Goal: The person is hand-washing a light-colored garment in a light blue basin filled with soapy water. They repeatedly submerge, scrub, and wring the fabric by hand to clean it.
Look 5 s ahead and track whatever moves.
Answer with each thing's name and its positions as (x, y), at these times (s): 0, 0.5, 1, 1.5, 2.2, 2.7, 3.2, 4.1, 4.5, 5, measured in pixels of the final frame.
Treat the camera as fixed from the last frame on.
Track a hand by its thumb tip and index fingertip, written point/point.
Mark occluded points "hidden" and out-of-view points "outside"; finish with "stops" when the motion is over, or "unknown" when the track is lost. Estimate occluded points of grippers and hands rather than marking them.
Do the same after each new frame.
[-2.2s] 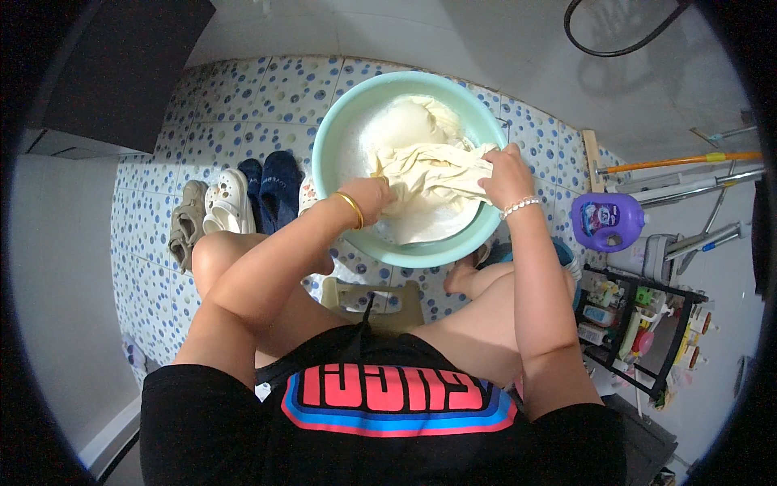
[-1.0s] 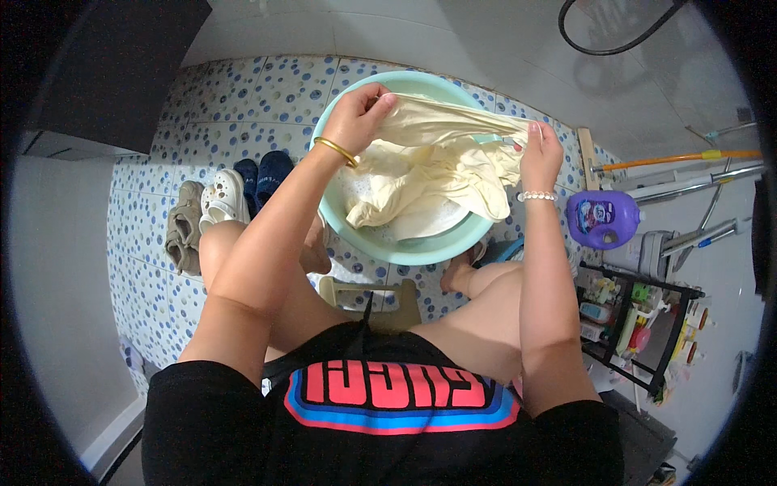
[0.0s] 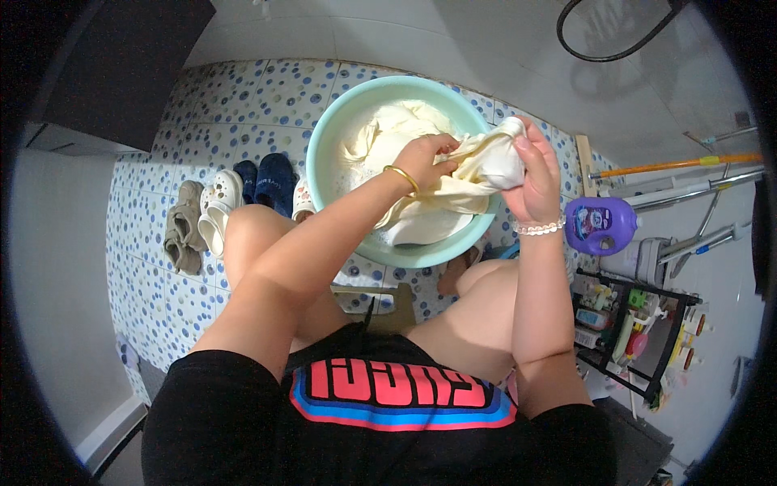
pale yellow garment: (431, 173) (452, 167) (451, 172) (454, 177) (434, 177) (448, 178) (463, 141) (401, 159) (405, 160) (423, 167)
left hand: (453, 166)/(455, 147) (449, 146)/(438, 136) (452, 155)/(445, 151) (437, 180)/(439, 160) (464, 138)/(465, 114) (436, 190)/(422, 177) (399, 95)/(401, 86) (378, 189)/(400, 145) (385, 180)/(391, 165) (429, 180)/(418, 122)
right hand: (521, 137)/(507, 119) (585, 148)/(574, 126) (585, 151)/(578, 130) (588, 176)/(572, 160) (471, 149)/(476, 146) (530, 173)/(541, 161) (552, 150)/(557, 143) (415, 190)/(408, 142) (414, 191)/(413, 184) (476, 139)/(473, 122)

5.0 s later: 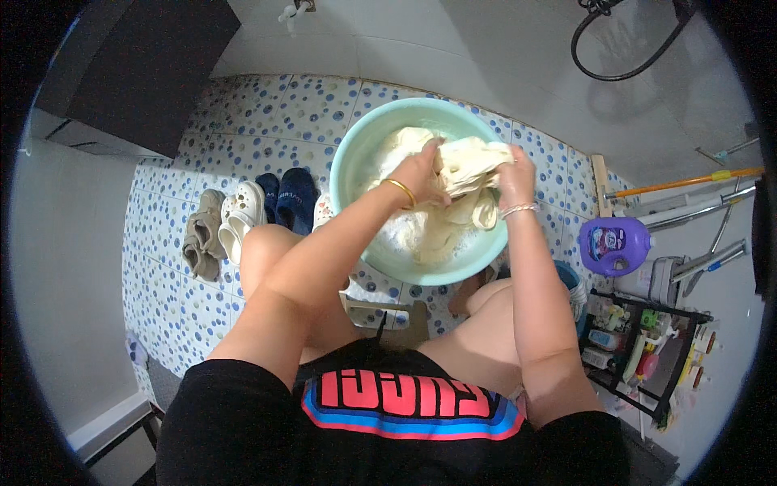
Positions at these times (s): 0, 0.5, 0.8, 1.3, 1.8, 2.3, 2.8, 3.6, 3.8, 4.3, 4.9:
pale yellow garment: (443, 188) (433, 195) (428, 183) (428, 192) (428, 197) (454, 194) (434, 204) (442, 191) (421, 194) (431, 191) (449, 181)
left hand: (448, 202)/(439, 145) (391, 207)/(402, 153) (386, 205)/(395, 166) (413, 191)/(414, 174) (426, 179)/(424, 149) (426, 179)/(428, 153) (460, 142)/(459, 135) (402, 145)/(402, 157) (388, 160)/(390, 164) (406, 165)/(402, 173) (423, 157)/(431, 168)
right hand: (494, 162)/(492, 145) (466, 221)/(483, 174) (430, 233)/(440, 184) (434, 223)/(438, 211) (442, 183)/(440, 162) (528, 151)/(522, 144) (448, 185)/(464, 151) (502, 145)/(491, 150) (432, 183)/(439, 174) (416, 175)/(423, 170) (414, 176)/(419, 181)

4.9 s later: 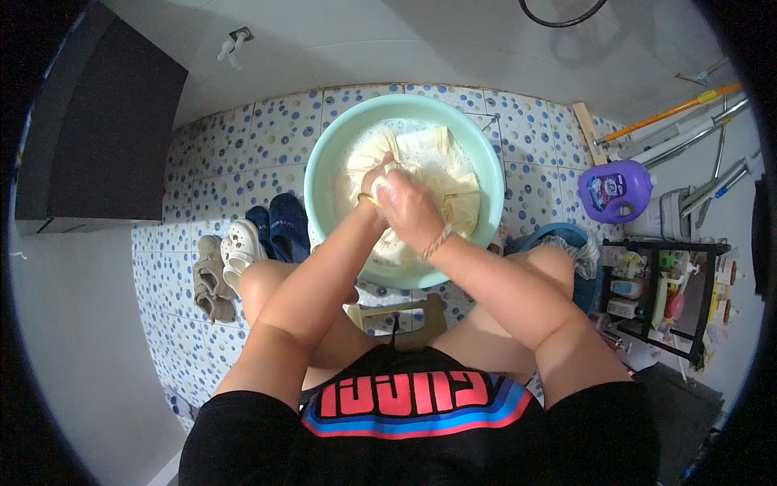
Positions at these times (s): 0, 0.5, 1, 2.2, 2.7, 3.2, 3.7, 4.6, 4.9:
pale yellow garment: (422, 176) (419, 200) (427, 188) (409, 190) (404, 186) (410, 193) (405, 190) (411, 170) (414, 174)
left hand: (392, 158)/(402, 167) (429, 147)/(424, 150) (396, 165)/(387, 175) (382, 141)/(388, 140) (397, 162)/(410, 174) (405, 140)/(413, 160) (357, 125)/(368, 125) (378, 177)/(378, 175) (373, 157)/(386, 156)
right hand: (382, 184)/(390, 186) (422, 162)/(428, 150) (509, 115)/(500, 119) (412, 160)/(408, 157) (402, 162)/(407, 163) (430, 138)/(426, 152) (429, 185)/(429, 182) (398, 177)/(398, 173) (361, 180)/(370, 181)

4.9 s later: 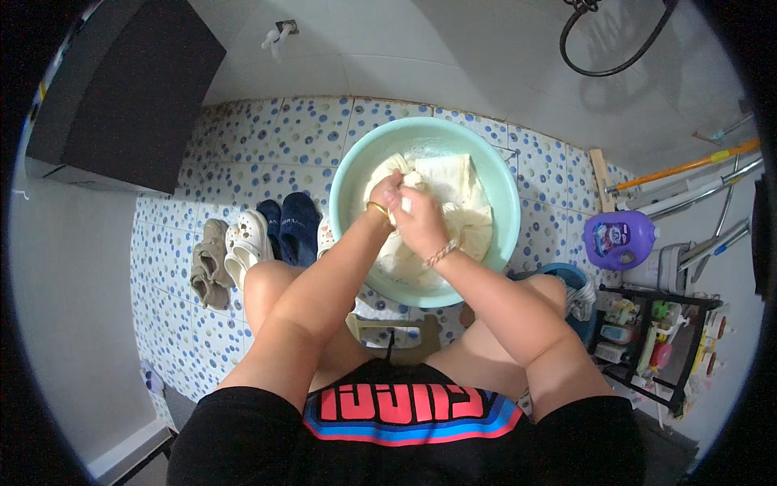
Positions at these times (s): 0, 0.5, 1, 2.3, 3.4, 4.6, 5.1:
pale yellow garment: (437, 197) (428, 193) (431, 195) (441, 221) (445, 197) (441, 199) (424, 193)
left hand: (399, 173)/(411, 174) (424, 181)/(430, 200) (406, 204)/(404, 203) (432, 146)/(443, 152) (410, 163)/(423, 178) (409, 171)/(437, 175) (438, 181)/(446, 187)
right hand: (390, 194)/(397, 196) (425, 174)/(431, 187) (425, 211)/(428, 203) (456, 208)/(452, 198) (398, 199)/(405, 203) (411, 210)/(420, 208) (446, 175)/(450, 190)

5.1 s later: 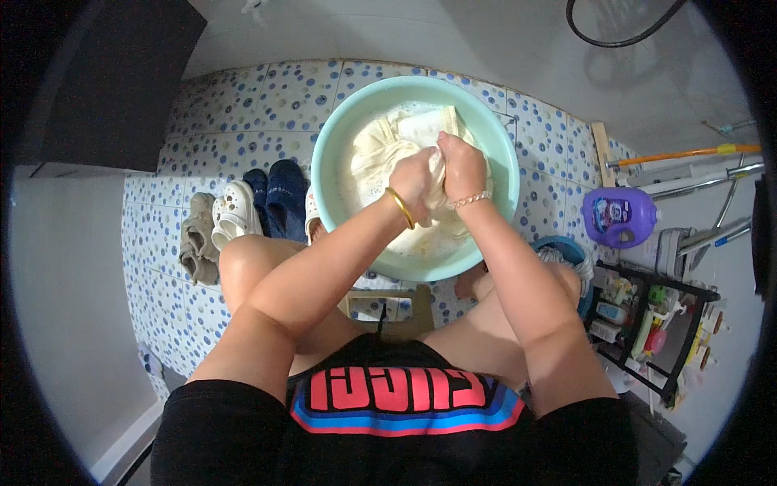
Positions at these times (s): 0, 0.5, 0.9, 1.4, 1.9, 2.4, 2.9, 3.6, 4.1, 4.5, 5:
pale yellow garment: (413, 158) (428, 169) (440, 189) (438, 171) (411, 160) (433, 157) (429, 179) (443, 153) (431, 183) (436, 173) (440, 153)
left hand: (428, 144)/(437, 151) (385, 124)/(400, 126) (455, 178)/(460, 166) (423, 159)/(424, 167) (423, 143)/(442, 153) (418, 135)/(436, 146) (409, 109)/(423, 120) (401, 115)/(416, 136) (433, 120)/(429, 144) (403, 109)/(418, 121) (399, 120)/(416, 134)
right hand: (437, 139)/(441, 154) (495, 125)/(473, 125) (492, 144)/(469, 140) (501, 123)/(492, 118) (437, 126)/(444, 139) (403, 161)/(412, 165) (458, 127)/(459, 124) (420, 132)/(420, 153) (449, 158)/(456, 161) (487, 130)/(478, 125) (394, 149)/(408, 157)

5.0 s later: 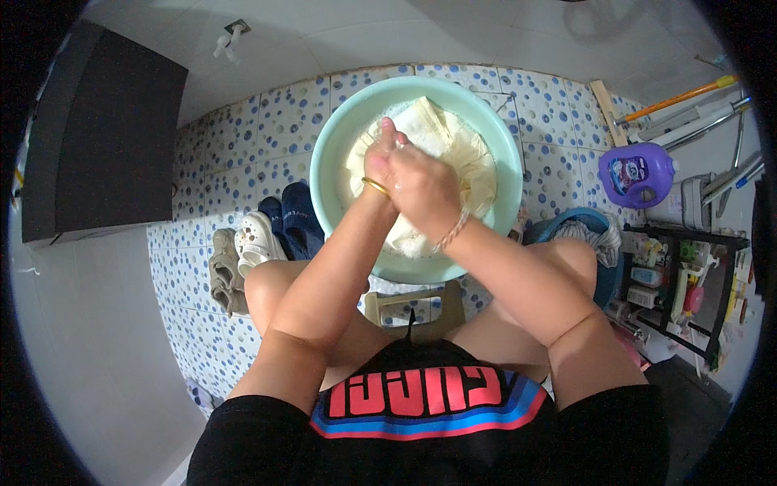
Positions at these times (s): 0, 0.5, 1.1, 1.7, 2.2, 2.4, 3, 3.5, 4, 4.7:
pale yellow garment: (431, 152) (422, 184) (444, 167) (444, 179) (448, 177) (446, 176) (439, 158) (428, 168) (427, 180) (428, 166)
left hand: (387, 127)/(406, 137) (396, 116)/(420, 125) (435, 153)/(425, 159) (438, 154)/(438, 150) (448, 150)/(446, 153) (453, 143)/(456, 139) (412, 144)/(412, 136) (371, 123)/(384, 124) (404, 139)/(410, 126) (397, 121)/(403, 124)
right hand: (379, 160)/(397, 164) (397, 118)/(418, 139) (501, 73)/(499, 78) (467, 140)/(484, 137) (513, 72)/(501, 73) (462, 90)/(454, 92) (480, 71)/(465, 69) (458, 100)/(451, 107) (445, 153)/(457, 149) (467, 108)/(457, 106)

